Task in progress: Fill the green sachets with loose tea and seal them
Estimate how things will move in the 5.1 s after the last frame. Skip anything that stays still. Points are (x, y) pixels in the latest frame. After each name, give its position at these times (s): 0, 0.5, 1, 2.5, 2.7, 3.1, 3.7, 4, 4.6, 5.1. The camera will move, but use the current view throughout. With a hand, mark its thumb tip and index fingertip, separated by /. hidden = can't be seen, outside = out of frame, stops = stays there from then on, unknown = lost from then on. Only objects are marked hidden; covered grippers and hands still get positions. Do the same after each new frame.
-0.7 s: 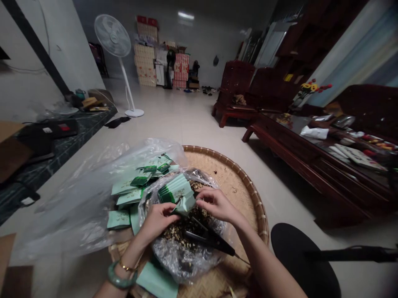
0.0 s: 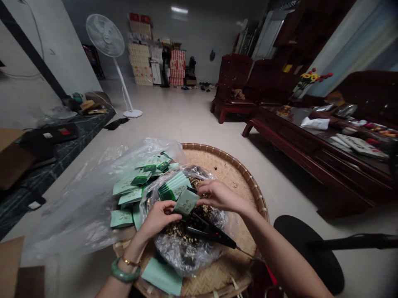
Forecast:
green tea sachet: (186, 204) (182, 198) (180, 196) (183, 199) (180, 202) (186, 204) (186, 203) (182, 200) stops
left hand: (181, 217)/(183, 211) (178, 212)/(180, 206) (178, 211)/(179, 204) (176, 210)/(179, 206) (176, 209)/(179, 205) (174, 209)/(179, 205) (175, 211)/(180, 206) (175, 209)/(179, 205) (180, 214)/(179, 211) (187, 212)/(186, 200)
right hand: (195, 204)/(198, 204) (203, 187)/(196, 190) (199, 203)/(193, 198) (197, 188)/(193, 189) (201, 188)/(198, 188) (196, 206)/(195, 210) (199, 203)/(196, 206) (194, 195)/(191, 197) (190, 208)/(187, 203) (186, 195)/(187, 195)

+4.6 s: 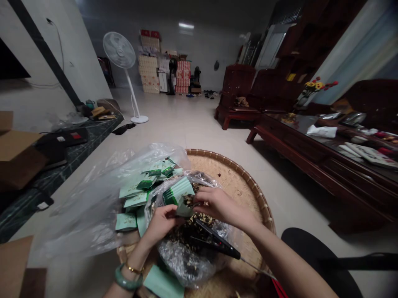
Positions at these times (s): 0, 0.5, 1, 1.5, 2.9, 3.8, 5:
green tea sachet: (185, 207) (184, 208) (181, 214) (181, 214) (184, 209) (186, 222) (182, 217)
left hand: (184, 219)/(183, 216) (191, 217)/(190, 205) (182, 218)/(188, 211) (188, 220)/(189, 214) (189, 206)/(189, 203) (188, 205)/(191, 212) (188, 219)/(194, 210)
right hand: (195, 213)/(192, 208) (191, 200)/(192, 201) (193, 221)/(192, 225) (186, 211)/(189, 218) (191, 203)/(193, 204) (190, 206)/(193, 206) (191, 222)/(188, 219)

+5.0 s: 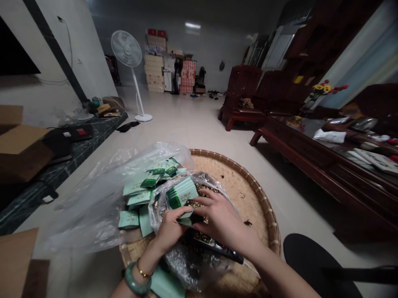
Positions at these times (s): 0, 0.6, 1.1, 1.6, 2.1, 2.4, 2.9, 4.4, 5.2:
green tea sachet: (185, 218) (187, 210) (190, 216) (191, 225) (189, 225) (182, 220) (178, 223) (188, 229) (192, 228)
black heat-sealing iron: (218, 249) (218, 249) (218, 249) (218, 249) (218, 249) (207, 241) (223, 233) (215, 222) (211, 214)
left hand: (191, 220)/(197, 211) (194, 217)/(193, 212) (198, 216)/(195, 208) (193, 208)/(190, 212) (198, 221)/(197, 217) (191, 215)/(190, 212) (188, 219)/(188, 213) (192, 210)/(191, 215) (198, 219)/(197, 217)
right hand: (195, 223)/(192, 220) (200, 200)/(199, 203) (192, 206)/(192, 204) (191, 207)/(194, 209) (191, 207)/(192, 208) (207, 246)/(204, 224) (221, 239)/(218, 221) (215, 228)/(208, 225) (212, 220)/(206, 221)

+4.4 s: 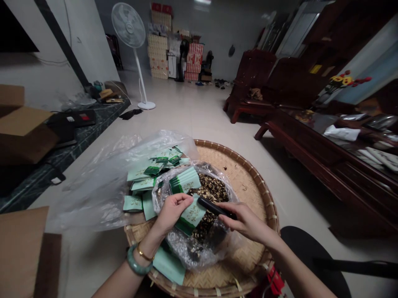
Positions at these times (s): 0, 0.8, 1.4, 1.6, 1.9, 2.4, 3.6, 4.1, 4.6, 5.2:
green tea sachet: (191, 216) (195, 215) (194, 214) (193, 212) (193, 213) (191, 206) (187, 165) hidden hidden hidden
black heat-sealing iron: (219, 211) (215, 204) (215, 201) (216, 199) (214, 201) (224, 208) (223, 224) stops
left hand: (195, 199)/(194, 203) (201, 208)/(200, 205) (204, 212)/(200, 211) (204, 210)/(200, 210) (204, 209)/(201, 209) (199, 206)/(197, 199) (178, 190)/(179, 185) (180, 188)/(184, 183) (180, 189)/(182, 183) (181, 189)/(183, 186)
right hand: (218, 217)/(210, 213) (215, 209)/(208, 209) (212, 206)/(205, 204) (212, 205)/(206, 201) (210, 206)/(204, 202) (221, 214)/(220, 204) (204, 165)/(205, 160) (204, 189)/(200, 180) (198, 187)/(194, 177) (197, 185)/(196, 185)

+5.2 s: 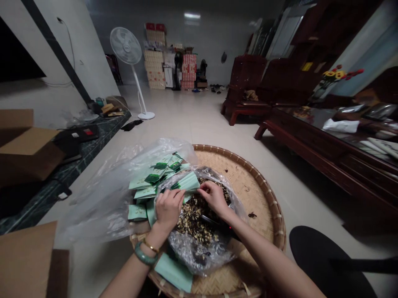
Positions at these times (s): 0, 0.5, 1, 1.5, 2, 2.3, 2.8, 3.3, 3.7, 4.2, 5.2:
green tea sachet: (188, 194) (189, 201) (191, 207) (198, 202) (199, 207) (198, 211) (191, 207) (188, 203) (187, 204) (188, 203) (193, 203)
left hand: (183, 195)/(185, 192) (184, 194)/(185, 195) (187, 200)/(188, 201) (190, 204)/(193, 200) (187, 205)/(191, 201) (189, 216)/(189, 195) (186, 212)/(191, 197) (185, 209)/(185, 195) (185, 208)/(185, 195) (186, 208)/(185, 195) (191, 208)/(191, 194)
right hand: (199, 190)/(198, 190) (199, 185)/(194, 177) (197, 190)/(198, 190) (198, 208)/(197, 209) (204, 208)/(197, 209) (203, 211)/(192, 212) (216, 189)/(208, 192) (210, 199)/(200, 182) (211, 204)/(198, 182) (210, 199)/(202, 186) (210, 198)/(200, 190)

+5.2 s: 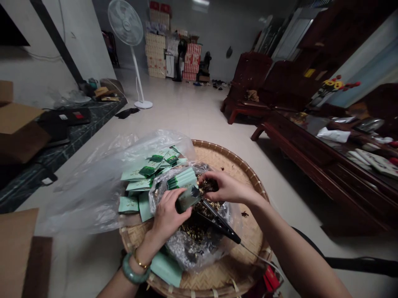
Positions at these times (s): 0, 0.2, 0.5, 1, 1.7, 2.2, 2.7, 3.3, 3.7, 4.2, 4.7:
right hand: (208, 196)/(198, 186) (204, 200)/(192, 190) (203, 197)/(193, 190) (200, 195)/(188, 187) (207, 192)/(199, 188) (204, 200)/(195, 189) (207, 192)/(204, 188) (200, 193)/(195, 186) (215, 193)/(208, 189) (204, 198)/(195, 190) (207, 190)/(205, 188)

